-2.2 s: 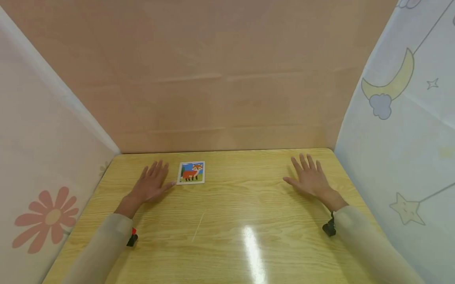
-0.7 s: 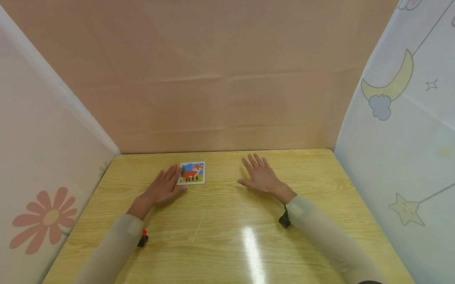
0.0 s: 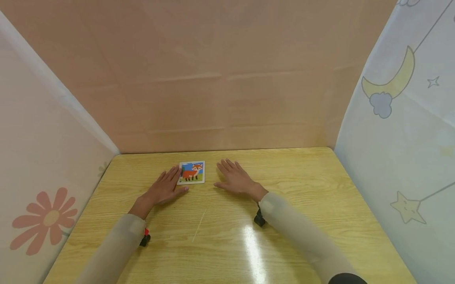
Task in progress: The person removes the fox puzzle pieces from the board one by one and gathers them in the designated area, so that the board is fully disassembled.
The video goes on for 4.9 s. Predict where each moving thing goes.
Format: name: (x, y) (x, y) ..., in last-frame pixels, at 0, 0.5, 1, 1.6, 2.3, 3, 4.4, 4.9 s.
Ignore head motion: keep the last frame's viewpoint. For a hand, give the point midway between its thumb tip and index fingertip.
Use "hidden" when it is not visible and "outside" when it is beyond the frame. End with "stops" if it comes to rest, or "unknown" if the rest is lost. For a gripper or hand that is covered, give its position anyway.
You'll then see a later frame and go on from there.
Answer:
fox puzzle board: (191, 173) (191, 173) (192, 173) (192, 174) (198, 178) (208, 184) (233, 197) (242, 201)
blue and green puzzle piece: (185, 166) (185, 166) (185, 167) (186, 167) (191, 172) (200, 178) (225, 190) (233, 194)
blue puzzle piece with fox ear: (192, 166) (192, 166) (193, 167) (193, 168) (199, 170) (207, 177) (232, 189) (241, 193)
left hand: (185, 180) (185, 179) (185, 179) (185, 180) (188, 183) (198, 192) (222, 206) (231, 210)
right hand: (218, 174) (207, 177) (204, 178) (206, 178) (212, 183) (222, 190) (250, 205) (261, 208)

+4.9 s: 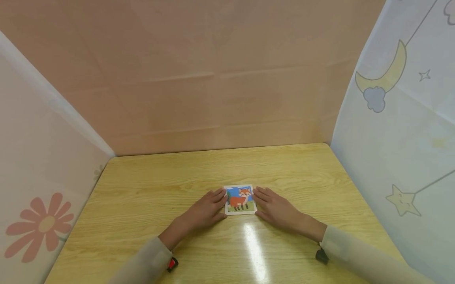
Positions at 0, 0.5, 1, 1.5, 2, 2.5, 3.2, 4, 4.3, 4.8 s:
right hand: (258, 206) (264, 210) (264, 209) (259, 200) (245, 193) (239, 194) stops

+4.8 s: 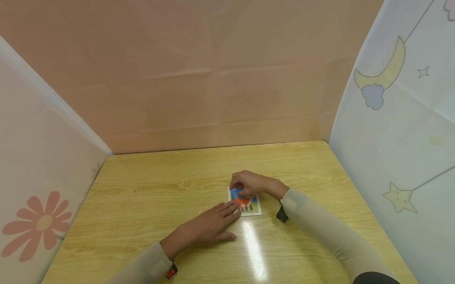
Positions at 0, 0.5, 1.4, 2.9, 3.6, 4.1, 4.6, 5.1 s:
blue and green puzzle piece: (235, 193) (234, 193) (235, 192) (235, 193) (241, 192) (251, 190) (262, 189) (270, 188)
right hand: (236, 195) (236, 194) (236, 194) (237, 194) (246, 194) (255, 192) (266, 191) (275, 190)

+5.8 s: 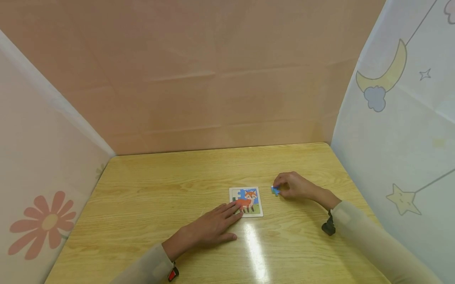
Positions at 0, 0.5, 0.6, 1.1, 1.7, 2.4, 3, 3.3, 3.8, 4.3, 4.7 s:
right hand: (281, 193) (280, 193) (280, 193) (272, 190) (256, 191) (247, 195) stops

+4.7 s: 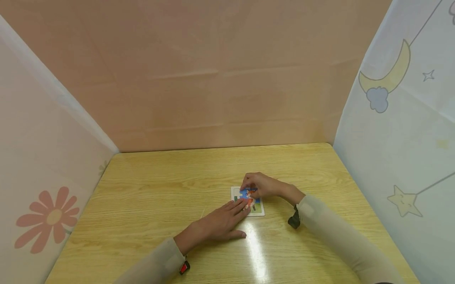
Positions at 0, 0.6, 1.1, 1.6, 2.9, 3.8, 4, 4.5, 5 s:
blue puzzle piece with fox ear: (245, 193) (245, 193) (245, 192) (248, 191) (270, 188) (284, 188) (287, 188) (292, 189) (291, 189)
right hand: (249, 196) (248, 195) (249, 194) (253, 193) (275, 190) (292, 191) (295, 191) (298, 191) (299, 192)

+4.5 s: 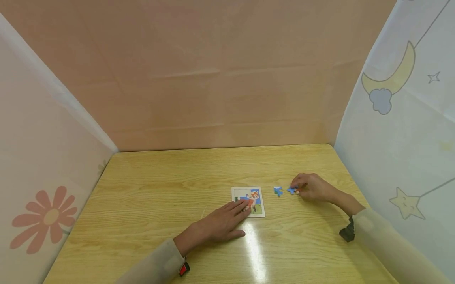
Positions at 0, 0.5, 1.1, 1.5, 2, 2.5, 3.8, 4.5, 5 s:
right hand: (300, 193) (301, 193) (295, 191) (284, 191) (270, 190) (261, 194) (258, 198) stops

